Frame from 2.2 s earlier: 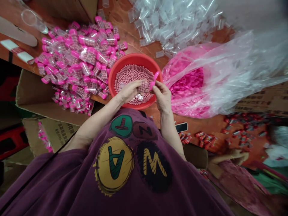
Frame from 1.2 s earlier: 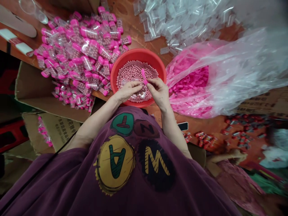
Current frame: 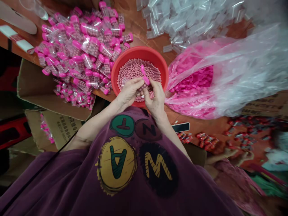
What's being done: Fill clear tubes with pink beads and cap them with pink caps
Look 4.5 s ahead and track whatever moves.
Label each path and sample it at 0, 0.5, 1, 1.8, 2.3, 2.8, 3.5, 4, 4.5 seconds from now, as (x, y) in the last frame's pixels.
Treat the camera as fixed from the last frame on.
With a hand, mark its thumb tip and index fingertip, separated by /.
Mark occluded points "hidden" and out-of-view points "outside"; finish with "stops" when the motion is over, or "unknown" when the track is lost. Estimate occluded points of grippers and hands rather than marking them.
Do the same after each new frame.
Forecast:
clear tube of pink beads: (142, 88) (144, 89) (142, 89) (138, 95) (116, 55) hidden hidden hidden hidden
pink flip cap: (145, 77) (146, 78) (148, 79) (140, 88) (118, 47) hidden hidden hidden hidden
clear tube of pink beads: hidden hidden hidden hidden (138, 84) (135, 84) (129, 87) (136, 77) (141, 86)
left hand: (147, 78)/(148, 83) (150, 82)/(149, 84) (150, 86)/(147, 90) (144, 89)/(144, 92) (121, 52)/(121, 53) (134, 82)/(135, 81) (123, 81)/(124, 77) (136, 74)/(138, 70) (147, 80)/(146, 79)
right hand: (144, 88)/(144, 79) (140, 91)/(143, 80) (145, 88)/(148, 70) (136, 97)/(138, 90) (139, 82)/(136, 78) (135, 85)/(135, 81) (133, 81)/(131, 77) (143, 83)/(141, 79) (176, 91)/(173, 88)

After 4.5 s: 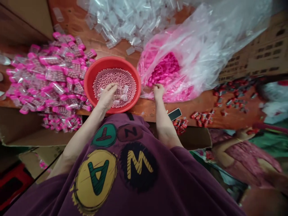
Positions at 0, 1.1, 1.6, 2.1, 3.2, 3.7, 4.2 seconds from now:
clear tube of pink beads: (115, 92) (127, 94) (128, 98) (124, 101) (121, 102) (119, 106) (121, 106)
pink flip cap: hidden (127, 87) (131, 91) (126, 94) (124, 96) (126, 99) (124, 101)
left hand: (117, 85)/(118, 85) (135, 94)/(132, 90) (134, 103)/(134, 93) (132, 103)/(131, 100) (127, 99)/(127, 99) (126, 103)/(124, 106) (123, 98)/(124, 102)
right hand: (154, 84)/(150, 82) (128, 96)/(124, 91) (129, 97)/(131, 94) (125, 99)/(126, 97) (129, 101)/(124, 96) (128, 92)/(123, 88) (117, 112)/(120, 95)

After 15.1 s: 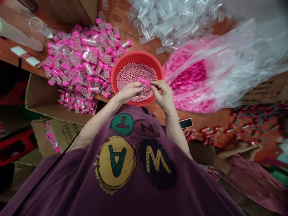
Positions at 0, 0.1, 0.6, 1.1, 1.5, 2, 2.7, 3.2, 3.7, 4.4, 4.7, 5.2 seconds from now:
clear tube of pink beads: (141, 89) (141, 89) (140, 89) (142, 90) (142, 92) (142, 94) (144, 97) (144, 93) (143, 93) (138, 68) (137, 60) (135, 74)
pink flip cap: (145, 82) (143, 83) (142, 81) (144, 82) (144, 84) (145, 86) (149, 94) (146, 86) (144, 87) (136, 63) (133, 56) (131, 72)
clear tube of pink beads: hidden hidden hidden hidden hidden hidden hidden hidden hidden (140, 94) (136, 91) (132, 92)
left hand: (146, 89)/(147, 89) (143, 90)/(147, 89) (144, 88)/(145, 87) (147, 87)/(146, 87) (146, 88)/(147, 88) (146, 90)/(147, 89) (151, 97)/(148, 99) (145, 85)/(145, 88) (144, 88)/(146, 89) unknown
right hand: (150, 85)/(147, 84) (148, 86)/(146, 85) (146, 84)/(145, 83) (147, 86)/(145, 85) (147, 88)/(145, 87) (148, 91)/(145, 89) (150, 78)/(143, 80) (136, 96)/(145, 79) (139, 96)/(143, 82) (140, 86)/(138, 85) (137, 88)/(136, 86) (137, 75)/(135, 69)

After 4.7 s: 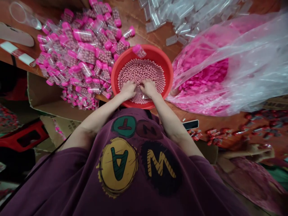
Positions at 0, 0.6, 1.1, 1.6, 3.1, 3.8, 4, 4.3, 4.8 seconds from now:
clear tube of pink beads: (141, 53) (139, 70) (122, 48) hidden hidden hidden hidden hidden hidden
pink flip cap: (136, 49) (134, 69) (117, 47) hidden hidden hidden hidden hidden hidden
clear tube of pink beads: (139, 90) (135, 92) (134, 89) (133, 84) (139, 90) (142, 93) (146, 93) (152, 92) (150, 91)
pink flip cap: hidden hidden hidden hidden hidden hidden (182, 80) (185, 82) (155, 85)
left hand: (135, 89)/(138, 86) (136, 93)/(137, 90) (137, 89)/(137, 86) (131, 82)/(131, 82) (138, 90)/(142, 89) (147, 90)/(147, 90) (148, 93)/(150, 88) (158, 91)/(159, 88) (156, 87)/(157, 84)
right hand: (141, 86)/(140, 84) (140, 73)/(139, 65) (119, 51)/(119, 48) (134, 89)/(133, 80) (141, 91)/(139, 88) (181, 80)/(179, 79) (180, 77)/(177, 78) (186, 82)/(182, 79) (159, 87)/(155, 82)

